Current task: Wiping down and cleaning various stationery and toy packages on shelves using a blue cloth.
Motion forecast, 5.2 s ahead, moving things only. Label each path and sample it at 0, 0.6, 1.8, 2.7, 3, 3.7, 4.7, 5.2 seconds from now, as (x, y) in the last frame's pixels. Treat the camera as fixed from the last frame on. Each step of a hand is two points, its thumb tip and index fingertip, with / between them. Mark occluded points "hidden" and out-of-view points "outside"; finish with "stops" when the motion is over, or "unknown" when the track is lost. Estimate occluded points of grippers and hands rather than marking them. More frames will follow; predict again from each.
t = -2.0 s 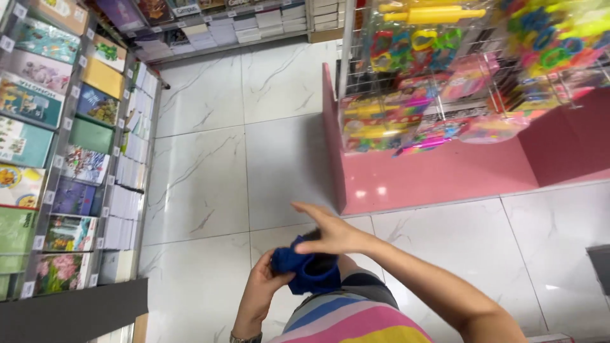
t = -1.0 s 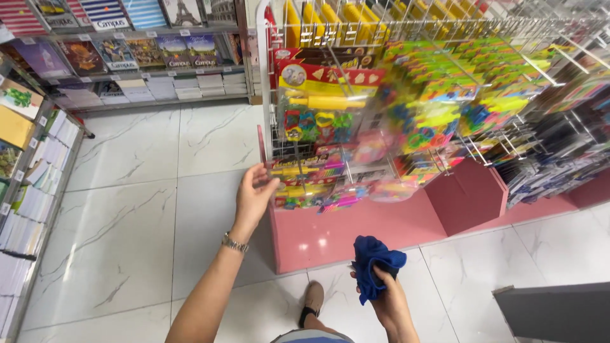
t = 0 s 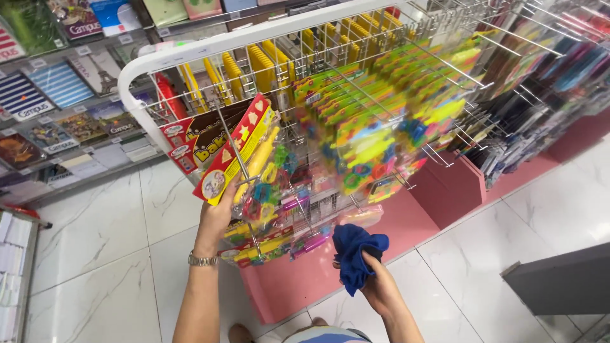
blue cleaning cloth: (356, 253) (366, 240) (321, 298) (358, 270) (408, 292) (372, 336) (389, 277) (391, 284)
red-topped toy baking set pack: (246, 162) (275, 243) (337, 248) (338, 307) (317, 281) (287, 264) (254, 228) (248, 205)
left hand: (233, 185)/(238, 175) (246, 257)/(253, 237) (300, 288)/(311, 272) (303, 264)/(310, 255) (277, 247)/(292, 246) (235, 246)/(258, 249) (208, 226)/(229, 228) (207, 202)/(224, 203)
right hand: (366, 252)/(348, 248) (373, 245)/(369, 237) (306, 304)/(327, 278) (389, 315)/(376, 306) (381, 294)/(387, 265) (373, 310)/(358, 303) (399, 275)/(389, 273) (403, 280)/(390, 279)

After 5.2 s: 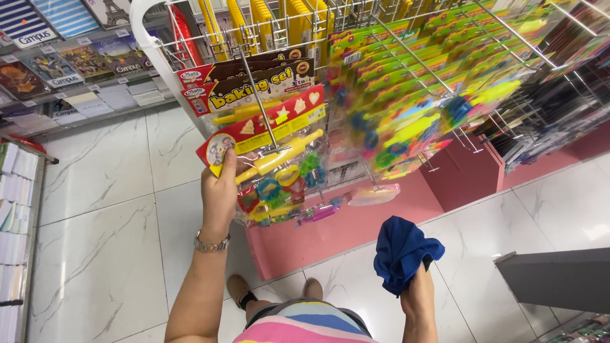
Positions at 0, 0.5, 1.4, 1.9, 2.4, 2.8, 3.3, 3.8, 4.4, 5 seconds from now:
blue cleaning cloth: (404, 252) (414, 265) (438, 279) (435, 246) (404, 270) (471, 289) (414, 311) outside outside (417, 308)
red-topped toy baking set pack: (274, 160) (242, 119) stops
green-topped play tools pack: (408, 133) (408, 133) (418, 153) (434, 235) (424, 243) (378, 299) (372, 323) (367, 322) (353, 315) (368, 229)
left hand: (230, 152)/(247, 154) (314, 181)/(294, 159) (402, 139)/(411, 135) (414, 255)/(428, 232) (386, 265)/(403, 244) (356, 261)/(375, 260) (355, 261)/(367, 264) (346, 265)/(364, 265) (330, 258)/(349, 257) (337, 196)/(354, 197)
right hand: (418, 251)/(403, 247) (430, 262)/(412, 256) (453, 282)/(438, 273) (426, 249)/(438, 224) (389, 268)/(400, 250) (479, 298)/(467, 281) (392, 296)/(392, 273) (407, 327)/(424, 309) (363, 341)/(394, 320) (419, 311)/(418, 300)

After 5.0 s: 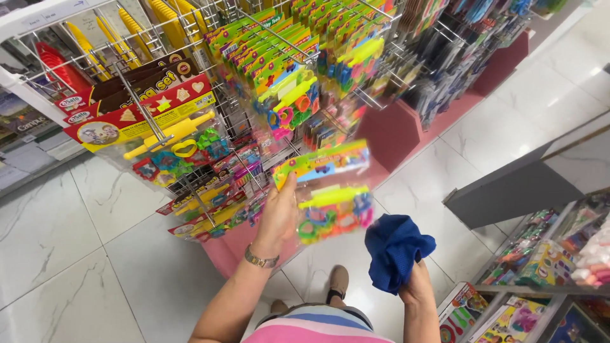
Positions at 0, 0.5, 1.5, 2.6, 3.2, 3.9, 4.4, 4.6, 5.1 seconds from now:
blue cleaning cloth: (396, 250) (428, 216) (433, 193) (444, 202) (444, 170) (471, 178) (449, 196) (453, 190) (467, 205)
green-topped play tools pack: (329, 192) (322, 101) (288, 92) stops
green-topped play tools pack: (355, 57) (355, 57) (355, 57) (387, 72) (431, 185) (437, 186) (413, 175) (389, 125) (360, 55)
left hand: (292, 173)/(307, 169) (288, 88)/(293, 81) (349, 89)/(323, 67) (363, 75)/(368, 73) (418, 182)/(421, 174) (418, 177)/(427, 175) (387, 153)/(395, 154) (358, 115)/(365, 115) (337, 41)/(342, 42)
right hand: (398, 251)/(395, 244) (432, 210)/(426, 207) (440, 187)/(430, 187) (451, 196)/(444, 192) (431, 172)/(439, 156) (462, 181)/(456, 176) (439, 189)/(433, 187) (451, 186)/(445, 182) (466, 197)/(464, 192)

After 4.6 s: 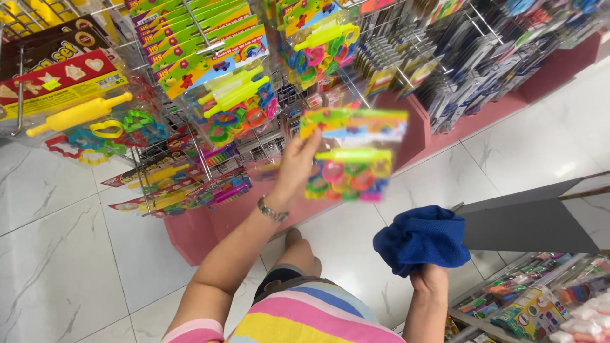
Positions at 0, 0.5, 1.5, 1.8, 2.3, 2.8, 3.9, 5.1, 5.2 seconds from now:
blue cleaning cloth: (422, 238) (434, 258) (407, 231) (406, 232) (404, 220) (412, 203) (447, 152) (460, 107) (484, 87)
green-topped play tools pack: (351, 155) (342, 54) (342, 49) (333, 44) (327, 29) stops
pack of neon molds with rolling pin: outside outside outside outside outside outside outside (493, 41) (469, 74)
left hand: (319, 133)/(330, 133) (315, 31)/(324, 33) (311, 27)/(319, 36) (303, 31)/(311, 36) (373, 132)/(354, 88) (406, 59)/(379, 31) outside (456, 70)/(463, 58) (457, 78)/(467, 66)
right hand: (421, 234)/(417, 225) (435, 250)/(437, 242) (408, 226)/(408, 220) (407, 225)/(407, 218) (406, 212)/(404, 206) (416, 195)/(412, 190) (450, 146)/(442, 145) (437, 100)/(466, 61) (445, 89)/(477, 51)

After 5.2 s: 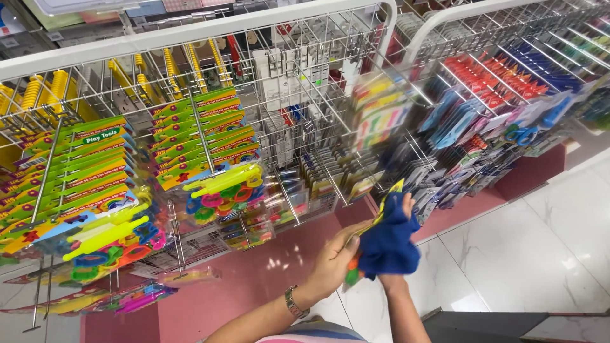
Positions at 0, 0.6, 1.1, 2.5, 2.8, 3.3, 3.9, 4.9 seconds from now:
blue cleaning cloth: (389, 243) (417, 232) (434, 261) (426, 281) (428, 283) (427, 282) (433, 301) (434, 298)
pack of neon molds with rolling pin: (367, 233) (364, 245) (375, 275) (339, 156) (334, 152) (328, 130) (342, 130) (342, 130)
white pack of colorful clay knives: (381, 114) (381, 114) (381, 114) (381, 114) (381, 114) (381, 114) (382, 118) (424, 172)
left hand: (357, 236)/(369, 222) (343, 237)/(357, 229) (344, 233)/(358, 233) (319, 139)/(324, 148) (311, 131)/(316, 141) (312, 126)/(307, 124) (374, 139)/(354, 117) (409, 154)/(415, 151)
right hand: (356, 237)/(378, 209) (404, 237)/(406, 218) (424, 239)/(417, 234) (424, 274)/(422, 267) (425, 276)/(423, 269) (425, 276)/(423, 269) (431, 295)/(430, 288) (433, 294)/(431, 287)

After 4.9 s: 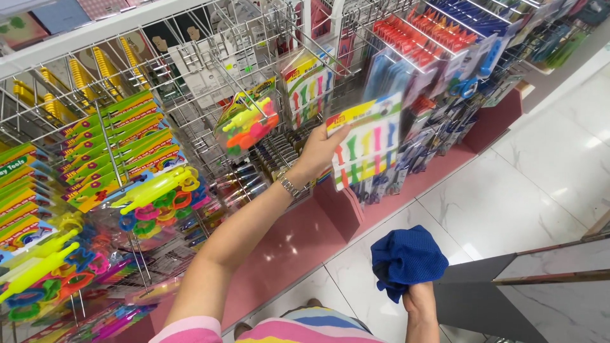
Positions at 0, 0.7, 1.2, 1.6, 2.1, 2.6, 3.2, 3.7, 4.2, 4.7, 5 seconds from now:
blue cleaning cloth: (407, 260) (412, 213) (414, 255) (403, 249) (419, 258) (418, 263) (417, 267) (416, 268) (410, 271) (383, 260) (349, 257)
white pack of colorful clay knives: (366, 143) (383, 222) (360, 261) (357, 260) (344, 191) (334, 130) (333, 123) (330, 123) (317, 92) (314, 110) (314, 110)
left hand: (347, 128)/(354, 124) (369, 232)/(377, 219) (350, 217)/(363, 201) (358, 216)/(365, 214) (328, 151)/(331, 150) (326, 87)/(326, 88) (326, 82)/(324, 83) (322, 80)/(321, 82) (308, 75)/(294, 69) (318, 248)/(315, 225) (251, 286)/(238, 275)
right hand: (405, 257)/(404, 250) (393, 209)/(397, 198) (394, 235)/(391, 225) (395, 244)/(391, 237) (413, 246)/(411, 238) (413, 252)/(413, 244) (411, 256)/(410, 249) (410, 257)/(408, 250) (403, 261)/(400, 253) (374, 251)/(372, 244) (341, 250)/(338, 244)

